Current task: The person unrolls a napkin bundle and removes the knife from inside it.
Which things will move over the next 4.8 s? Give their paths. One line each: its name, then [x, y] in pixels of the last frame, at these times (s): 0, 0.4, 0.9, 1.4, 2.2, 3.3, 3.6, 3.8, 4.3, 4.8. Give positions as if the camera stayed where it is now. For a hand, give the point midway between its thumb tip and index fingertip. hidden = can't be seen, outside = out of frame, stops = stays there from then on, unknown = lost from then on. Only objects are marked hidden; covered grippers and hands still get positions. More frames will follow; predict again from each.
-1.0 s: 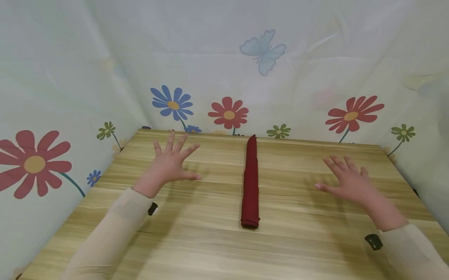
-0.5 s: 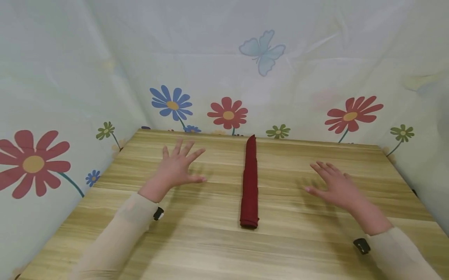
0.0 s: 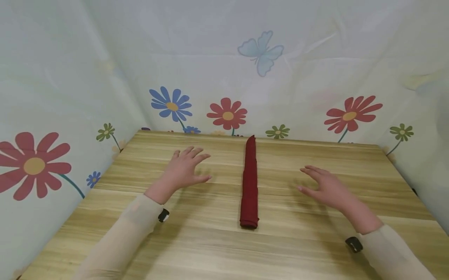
left hand: [206, 165] [213, 163] [223, 162] [232, 163] [245, 171] [246, 178] stops
right hand: [293, 178] [286, 177] [274, 177] [264, 180] [251, 194] [245, 193] [245, 193] [245, 192] stops

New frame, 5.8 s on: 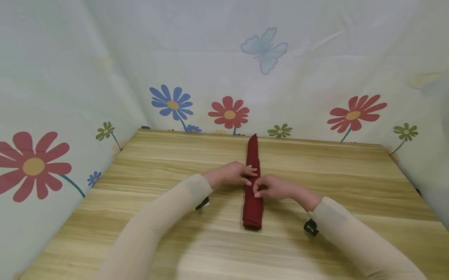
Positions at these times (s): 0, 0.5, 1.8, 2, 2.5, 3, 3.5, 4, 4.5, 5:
dark red cloth napkin: [253, 184] [253, 184] [256, 194] stops
right hand: [251, 194] [249, 196] [278, 216] [286, 220] [288, 231] [275, 213] [269, 217] [270, 220] [274, 218] [278, 219]

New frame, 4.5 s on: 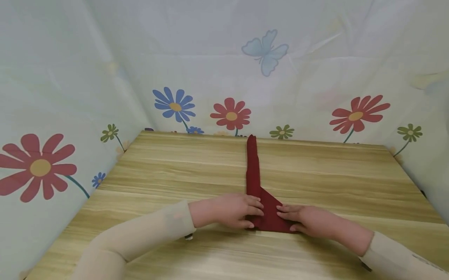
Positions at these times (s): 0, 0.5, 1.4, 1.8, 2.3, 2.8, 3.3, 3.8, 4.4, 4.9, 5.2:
dark red cloth napkin: [260, 196] [260, 196] [262, 197] [262, 197] [262, 194] [264, 195] [265, 197] [269, 196] [272, 194] stops
left hand: [253, 218] [250, 215] [239, 213] [243, 213] [259, 217] [254, 219] [248, 214] [245, 210] [245, 210] [256, 211] [257, 213]
right hand: [276, 219] [280, 220] [290, 221] [291, 222] [290, 222] [291, 221] [296, 221] [303, 220] [309, 220] stops

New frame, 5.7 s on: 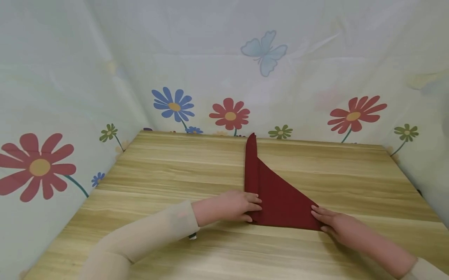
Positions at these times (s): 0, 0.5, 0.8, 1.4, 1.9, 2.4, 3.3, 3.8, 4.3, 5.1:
left hand: [251, 212] [244, 209] [242, 208] [234, 206] [235, 206] [252, 209] [235, 205] [229, 205] [239, 203] [240, 205]
right hand: [309, 220] [309, 220] [309, 219] [315, 219] [320, 219] [320, 219] [321, 219] [327, 219] [330, 219] [331, 219]

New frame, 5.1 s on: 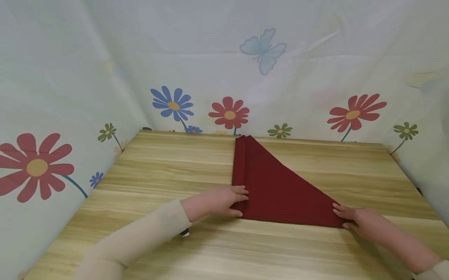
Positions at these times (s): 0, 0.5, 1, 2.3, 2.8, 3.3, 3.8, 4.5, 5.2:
left hand: [240, 204] [229, 202] [223, 202] [237, 206] [226, 202] [216, 201] [215, 201] [228, 206] [215, 201]
right hand: [331, 217] [332, 218] [339, 220] stops

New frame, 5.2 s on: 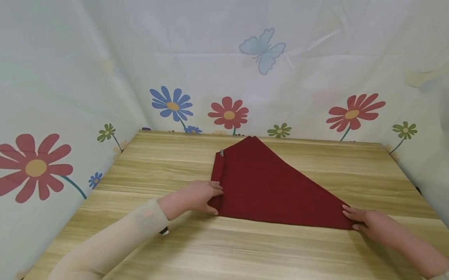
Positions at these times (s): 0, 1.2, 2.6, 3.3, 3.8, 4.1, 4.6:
silver table knife: [222, 153] [212, 158] [209, 158] [203, 162] stops
left hand: [215, 201] [199, 200] [195, 198] [186, 197] [195, 199] [193, 198] [187, 196]

